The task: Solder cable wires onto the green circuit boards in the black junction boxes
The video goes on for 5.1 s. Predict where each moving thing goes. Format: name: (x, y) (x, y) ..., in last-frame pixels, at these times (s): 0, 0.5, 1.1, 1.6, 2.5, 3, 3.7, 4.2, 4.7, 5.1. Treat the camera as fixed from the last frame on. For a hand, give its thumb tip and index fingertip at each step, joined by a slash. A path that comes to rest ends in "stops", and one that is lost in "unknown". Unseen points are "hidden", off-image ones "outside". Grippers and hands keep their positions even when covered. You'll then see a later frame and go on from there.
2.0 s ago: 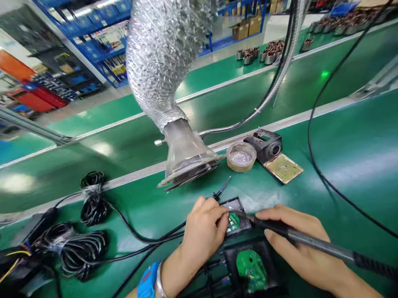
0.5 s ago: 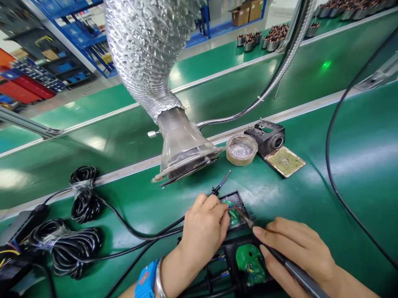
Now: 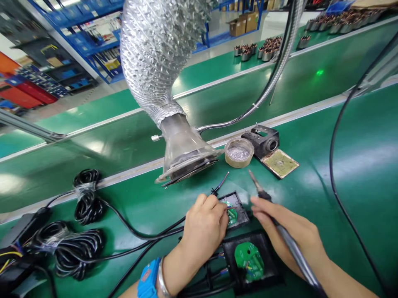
soldering iron: (283, 232) (271, 235) (312, 259) (297, 260) (324, 276) (275, 246) (318, 282) (320, 294) outside outside
black junction box with green circuit board: (249, 260) (249, 260) (249, 260) (249, 260) (249, 260) (249, 260) (259, 271) (254, 270) (256, 260) (256, 260)
left hand: (223, 209)/(227, 209) (232, 214)/(233, 216) (233, 214)/(236, 211) (230, 214)/(234, 213) (234, 218)/(235, 218) (224, 208)/(232, 204) (251, 277)/(256, 284) (251, 251)/(248, 254) (243, 255)/(252, 254) (243, 253)/(251, 252)
right hand: (261, 214)/(252, 200) (254, 218)/(246, 211) (291, 247)/(278, 231) (280, 249)/(266, 231) (297, 253)/(283, 238) (260, 234)/(249, 221) (271, 260)/(271, 234) (274, 264)/(284, 240) outside/(325, 286) outside

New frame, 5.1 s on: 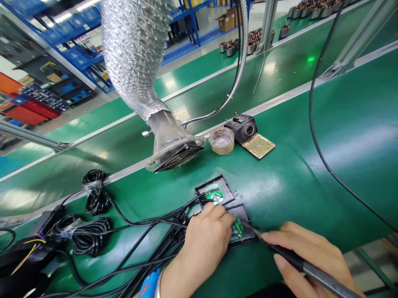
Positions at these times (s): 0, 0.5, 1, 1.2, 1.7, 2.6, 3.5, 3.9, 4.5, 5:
soldering iron: (298, 262) (295, 261) (304, 277) (291, 250) (277, 244) (317, 276) (298, 273) (297, 292) (268, 156) (274, 137)
black junction box with green circuit board: (235, 226) (235, 226) (235, 226) (235, 226) (235, 226) (235, 226) (235, 226) (235, 226) (235, 225) (231, 233)
left hand: (226, 223)/(233, 222) (227, 225)/(235, 223) (226, 223)/(234, 224) (226, 222)/(234, 223) (229, 227)/(233, 229) (229, 227)/(237, 227) (228, 226)/(237, 227) (229, 229)/(236, 228) (228, 229)/(236, 229) (224, 263)/(224, 249)
right hand: (284, 252)/(267, 241) (283, 250)/(264, 241) (291, 259)/(274, 249) (274, 237)/(263, 221) (258, 228)/(249, 220) (293, 259)/(274, 239) (285, 257)/(265, 248) (288, 270)/(272, 263) (250, 157)/(247, 143) (256, 136)/(259, 130)

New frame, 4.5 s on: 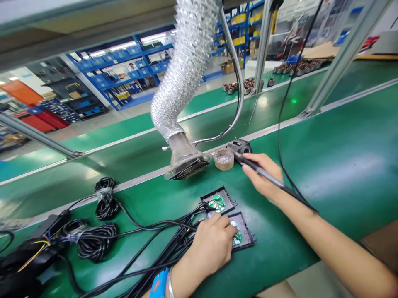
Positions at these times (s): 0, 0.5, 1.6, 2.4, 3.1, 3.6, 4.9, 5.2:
soldering iron: (258, 169) (266, 158) (221, 177) stops
black junction box with green circuit board: (235, 233) (231, 237) (199, 259) (195, 259) (196, 257) (187, 273) (189, 274) (188, 270)
left hand: (229, 235)/(235, 236) (225, 266)/(225, 251) (201, 279)/(200, 283) (201, 288)/(197, 246) (204, 287)/(201, 246) outside/(181, 257) (188, 290)/(179, 291) (179, 292)/(181, 286)
right hand: (246, 171)/(245, 161) (251, 157)/(254, 153) (201, 209)/(198, 206) (204, 237)/(205, 243) (206, 234)/(206, 239) (199, 244)/(194, 254) (189, 276)/(193, 285) (190, 276)/(191, 283)

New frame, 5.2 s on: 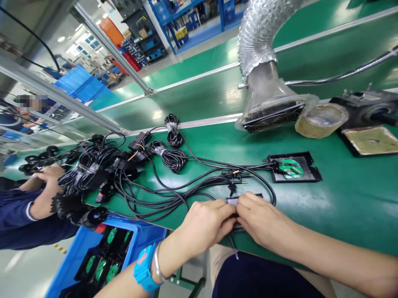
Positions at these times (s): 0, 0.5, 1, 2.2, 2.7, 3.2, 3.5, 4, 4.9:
black junction box with green circuit board: (241, 211) (242, 207) (242, 205) (239, 207) (240, 205) (243, 203) (248, 203) (251, 206) (256, 215)
left hand: (232, 222)/(233, 218) (217, 219)/(228, 213) (218, 203)/(227, 204) (216, 206)/(223, 205) (216, 205)/(223, 199) (221, 205)/(226, 202) (220, 207)/(224, 214) (228, 211)/(230, 216) (233, 227)/(236, 227)
right hand: (240, 216)/(241, 221) (234, 212)/(237, 219) (234, 206)/(235, 209) (234, 207)/(229, 205) (234, 207)/(229, 204) (234, 206)/(231, 202) (226, 221)/(227, 209) (259, 219)/(252, 203) (258, 224)/(251, 207)

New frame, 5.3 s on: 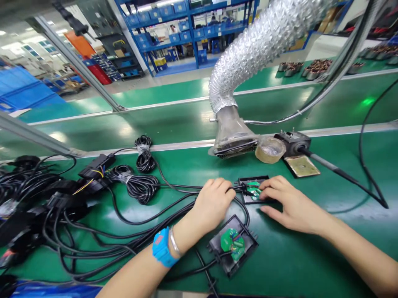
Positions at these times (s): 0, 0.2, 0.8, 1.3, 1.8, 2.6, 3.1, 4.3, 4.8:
black junction box with green circuit board: (255, 190) (250, 199) (243, 195) (245, 196) (250, 207) (226, 190) (226, 189) (226, 187) (222, 191)
left hand: (228, 201)/(234, 198) (225, 215)/(228, 222) (213, 193)/(215, 192) (238, 180)/(241, 183) (261, 225)/(249, 191) (238, 201)/(222, 186) (236, 199)/(231, 183) (231, 200)/(234, 187) (202, 195)/(214, 184)
right hand: (263, 204)/(260, 199) (260, 214)/(260, 216) (245, 187)/(238, 180) (241, 194)/(238, 185) (242, 177)/(234, 175) (239, 178)/(236, 178) (241, 182)/(233, 178) (238, 180)/(240, 188) (222, 185)/(223, 183)

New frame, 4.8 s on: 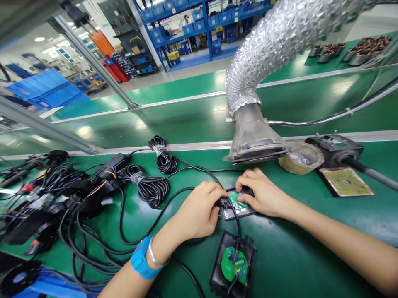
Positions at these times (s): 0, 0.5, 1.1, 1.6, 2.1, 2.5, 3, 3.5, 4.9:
left hand: (215, 206)/(228, 195) (219, 208)/(223, 199) (226, 204)/(231, 198) (232, 201)/(225, 200) (230, 202)/(219, 206) (199, 195)/(206, 190) (222, 208)/(230, 201) (232, 211)/(226, 209) (220, 203)/(224, 202)
right hand: (238, 195)/(239, 193) (233, 202)/(236, 205) (232, 201)/(236, 201) (230, 200)/(237, 206) (232, 201)/(238, 207) (239, 202)/(241, 210) (237, 203)/(236, 205) (240, 202)/(243, 213) (244, 209)/(237, 199)

